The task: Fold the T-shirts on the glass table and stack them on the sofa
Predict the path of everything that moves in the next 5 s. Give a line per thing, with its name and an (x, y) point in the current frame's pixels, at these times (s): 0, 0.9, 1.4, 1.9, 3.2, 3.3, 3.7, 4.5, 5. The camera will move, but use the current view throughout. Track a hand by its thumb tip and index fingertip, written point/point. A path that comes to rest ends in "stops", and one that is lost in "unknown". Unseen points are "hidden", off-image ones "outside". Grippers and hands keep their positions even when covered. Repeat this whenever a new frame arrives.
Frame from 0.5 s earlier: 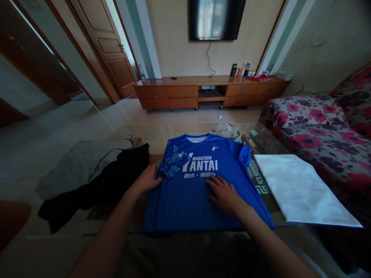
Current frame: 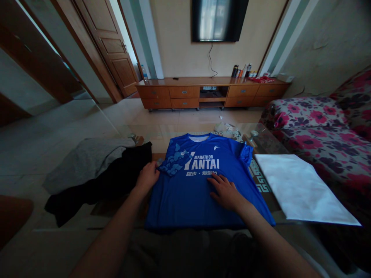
left hand: (157, 170)/(158, 168) (172, 172)/(170, 160) (176, 171)/(175, 160) stops
right hand: (213, 193)/(208, 179) (213, 193)/(208, 179) (218, 178)/(219, 168) (247, 155)/(250, 158) (227, 163)/(219, 157) (228, 164)/(219, 155) (227, 165)/(223, 161) (246, 166)/(243, 165) (229, 162)/(227, 154)

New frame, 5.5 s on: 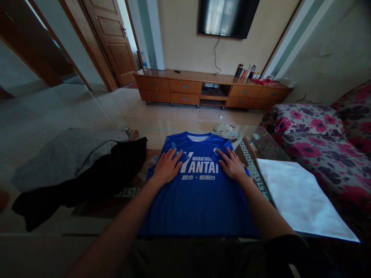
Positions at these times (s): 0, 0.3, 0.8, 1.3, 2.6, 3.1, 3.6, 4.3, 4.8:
blue marathon T-shirt: (199, 185) (199, 186) (199, 185) (199, 185) (202, 189) (201, 191) (202, 194) (203, 220) (201, 245)
left hand: (181, 163)/(182, 154) (185, 168)/(185, 156) (185, 168)/(185, 156) (182, 166)/(179, 153) (146, 191)/(145, 192) (143, 269)/(141, 256) (149, 259)/(154, 246) (137, 276)/(150, 244) outside

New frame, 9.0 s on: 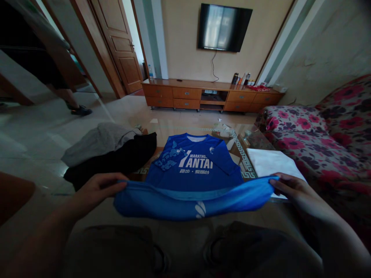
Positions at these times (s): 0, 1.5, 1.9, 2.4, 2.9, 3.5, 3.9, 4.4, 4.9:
blue marathon T-shirt: (196, 178) (197, 161) (197, 160) (197, 157) (197, 159) (197, 161) (196, 161) (196, 164) (196, 165)
left hand: (126, 187)/(127, 186) (175, 161)/(173, 152) (170, 160)/(165, 151) (195, 174)/(197, 163) (190, 178)/(188, 163) (169, 176)/(162, 163) (172, 169)/(168, 157) (172, 174)/(170, 160) (173, 166)/(170, 154)
right hand: (275, 181)/(273, 187) (221, 162)/(224, 154) (226, 161)/(231, 154) (197, 170)/(198, 160) (204, 174)/(207, 163) (224, 175)/(231, 164) (224, 169)/(229, 158) (224, 173)/(230, 161) (223, 165)/(227, 156)

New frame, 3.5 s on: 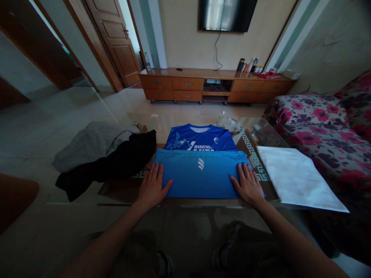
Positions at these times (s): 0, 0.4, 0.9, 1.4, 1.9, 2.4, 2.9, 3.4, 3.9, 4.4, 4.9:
blue marathon T-shirt: (201, 163) (201, 164) (200, 167) (201, 168) (200, 170) (200, 170) (200, 173) (198, 175) (199, 171) (202, 183) (203, 184)
left hand: (171, 182)/(162, 166) (174, 174)/(169, 160) (173, 179)/(171, 163) (174, 170)/(171, 156) (173, 172)/(170, 157) (171, 165)/(167, 153) (174, 140)/(171, 135) (176, 132)/(173, 129) (178, 130)/(178, 130) (169, 165)/(173, 164) (176, 186)/(182, 183)
right hand: (233, 179)/(240, 166) (232, 172)/(238, 160) (233, 176)/(238, 163) (231, 168)/(235, 156) (231, 171)/(236, 159) (233, 163)/(237, 155) (231, 140)/(233, 137) unknown

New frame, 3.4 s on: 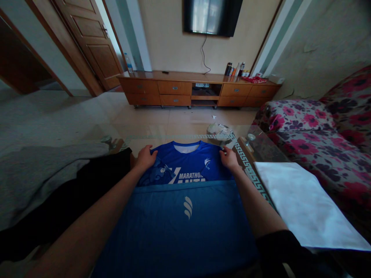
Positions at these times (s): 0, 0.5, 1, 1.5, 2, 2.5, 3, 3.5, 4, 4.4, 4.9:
blue marathon T-shirt: (187, 206) (187, 208) (188, 244) (191, 240) (189, 241) (190, 239) (191, 229) (190, 231) (191, 226) (188, 229) (189, 225)
left hand: (156, 151)/(154, 146) (157, 151)/(158, 151) (135, 223)/(142, 220) (149, 255)/(158, 248) (139, 275)/(152, 270) (133, 274)/(146, 266) (130, 213)/(129, 205) (142, 219)/(143, 202) (154, 218)/(155, 197) (178, 204)/(176, 184) (170, 202)/(165, 183)

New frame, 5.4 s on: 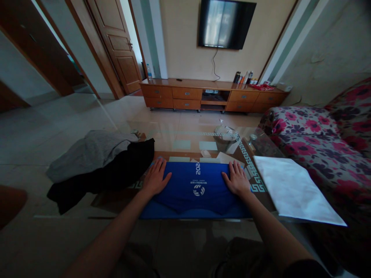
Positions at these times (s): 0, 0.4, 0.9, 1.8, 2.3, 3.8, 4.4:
blue marathon T-shirt: (198, 190) (199, 191) (199, 185) (199, 184) (198, 183) (202, 185) (215, 183)
left hand: (170, 173)/(165, 161) (176, 180)/(173, 165) (185, 187)/(186, 171) (170, 177)/(163, 165) (166, 171)/(159, 159) (162, 177)/(161, 175) (222, 207)/(219, 198)
right hand: (224, 173)/(232, 163) (220, 178)/(226, 165) (214, 182)/(218, 168) (229, 175)/(236, 165) (230, 172)/(237, 162) (215, 170)/(214, 164) (195, 168)/(197, 167)

